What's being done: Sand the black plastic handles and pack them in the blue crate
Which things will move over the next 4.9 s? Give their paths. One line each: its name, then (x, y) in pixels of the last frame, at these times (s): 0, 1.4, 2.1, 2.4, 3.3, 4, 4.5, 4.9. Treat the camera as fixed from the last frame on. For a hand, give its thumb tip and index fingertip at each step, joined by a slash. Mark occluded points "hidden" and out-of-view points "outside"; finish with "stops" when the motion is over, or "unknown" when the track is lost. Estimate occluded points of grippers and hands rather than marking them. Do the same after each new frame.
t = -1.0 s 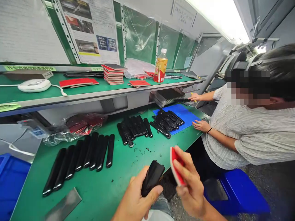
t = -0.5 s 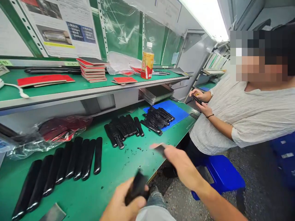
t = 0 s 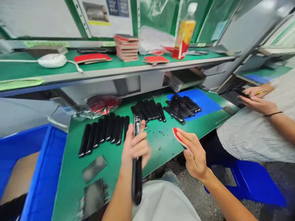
red and grey sanding pad: (180, 139) (159, 191) (169, 166) (186, 117) (207, 143) (201, 152) (173, 154) (185, 132)
black plastic handle: (137, 160) (132, 137) (146, 134) (155, 125) (130, 130) stops
black plastic handle: hidden hidden hidden hidden (172, 111) (169, 126) (169, 148) (157, 144)
left hand: (132, 128)/(143, 126) (133, 131)/(134, 139) (152, 123)/(152, 126) (163, 117)/(166, 119) (172, 113)/(166, 109) (169, 119)/(173, 120) (168, 141)/(170, 137) (151, 130)/(154, 126)
right hand: (186, 149)/(178, 134) (162, 168)/(159, 153) (174, 172)/(163, 169) (192, 130)/(192, 120) (234, 138)/(230, 129) (254, 126)/(250, 122) (245, 113)/(216, 111) (190, 129)/(181, 121)

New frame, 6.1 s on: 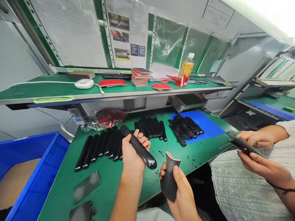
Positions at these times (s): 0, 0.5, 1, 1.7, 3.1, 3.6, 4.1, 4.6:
red and grey sanding pad: (170, 177) (168, 207) (167, 172) (174, 154) (172, 184) outside (199, 159) (196, 184)
black plastic handle: (138, 147) (144, 152) (145, 162) (144, 159) (139, 166) (151, 170) (154, 178) (129, 142)
left hand: (133, 134)/(136, 131) (130, 138)/(135, 136) (135, 142)/(139, 140) (129, 136)/(139, 133) (129, 141)/(132, 134) (129, 142)/(132, 136) (142, 151)/(147, 145) (130, 136)/(126, 133)
right hand: (174, 164)/(167, 156) (163, 190)/(172, 176) (166, 162)/(173, 164) (170, 153)/(177, 155) (169, 197)/(168, 183) outside (195, 165)/(195, 155) (199, 188)/(197, 176)

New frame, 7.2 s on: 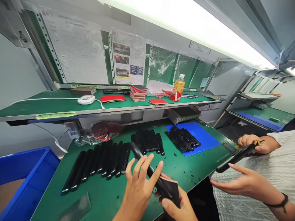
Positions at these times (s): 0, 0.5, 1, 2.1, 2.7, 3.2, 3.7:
red and grey sanding pad: (171, 193) (162, 200) outside (148, 214) (170, 182) (174, 202) (160, 170)
black plastic handle: (150, 172) (144, 175) (149, 182) (148, 180) (131, 180) (138, 172) (141, 178)
left hand: (149, 176)/(160, 163) (138, 157)/(143, 166) (152, 160)/(158, 161) (152, 172)/(151, 166) (128, 158)/(135, 153) (130, 154)/(135, 149) (133, 158)/(138, 153)
right hand: (173, 198)/(167, 171) (191, 189)/(180, 176) (163, 165)/(159, 160) (151, 220)/(142, 207) (172, 176)/(162, 171) outside/(174, 195) (166, 176)/(164, 161)

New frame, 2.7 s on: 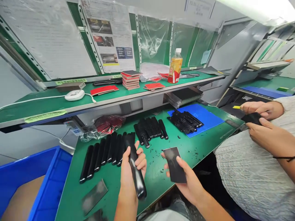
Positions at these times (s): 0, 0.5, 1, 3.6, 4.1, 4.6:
red and grey sanding pad: (175, 165) (179, 182) (163, 155) hidden hidden hidden
black plastic handle: (135, 167) (139, 158) (141, 163) hidden hidden (137, 171)
right hand: (176, 159)/(166, 155) (182, 201)/(178, 176) (170, 159)/(167, 145) unknown

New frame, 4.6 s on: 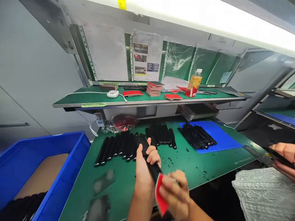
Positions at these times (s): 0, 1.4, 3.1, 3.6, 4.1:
red and grey sanding pad: hidden (138, 206) (137, 174) (155, 180) (216, 177)
black plastic handle: (150, 163) (104, 179) (107, 169) (138, 147) hidden
left hand: (143, 144)/(148, 139) (91, 166)/(97, 154) (99, 152)/(107, 140) (137, 139)/(140, 139) (163, 128)/(159, 125)

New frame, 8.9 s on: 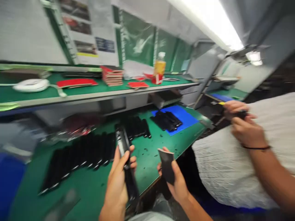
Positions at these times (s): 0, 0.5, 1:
red and grey sanding pad: (167, 166) (134, 218) (153, 182)
black plastic handle: (126, 163) (122, 164) (113, 161)
left hand: (128, 154)/(122, 145) (123, 153)/(117, 143) (113, 150)/(103, 144)
right hand: (174, 162)/(164, 151) (145, 212)/(138, 206) (161, 201)/(151, 179)

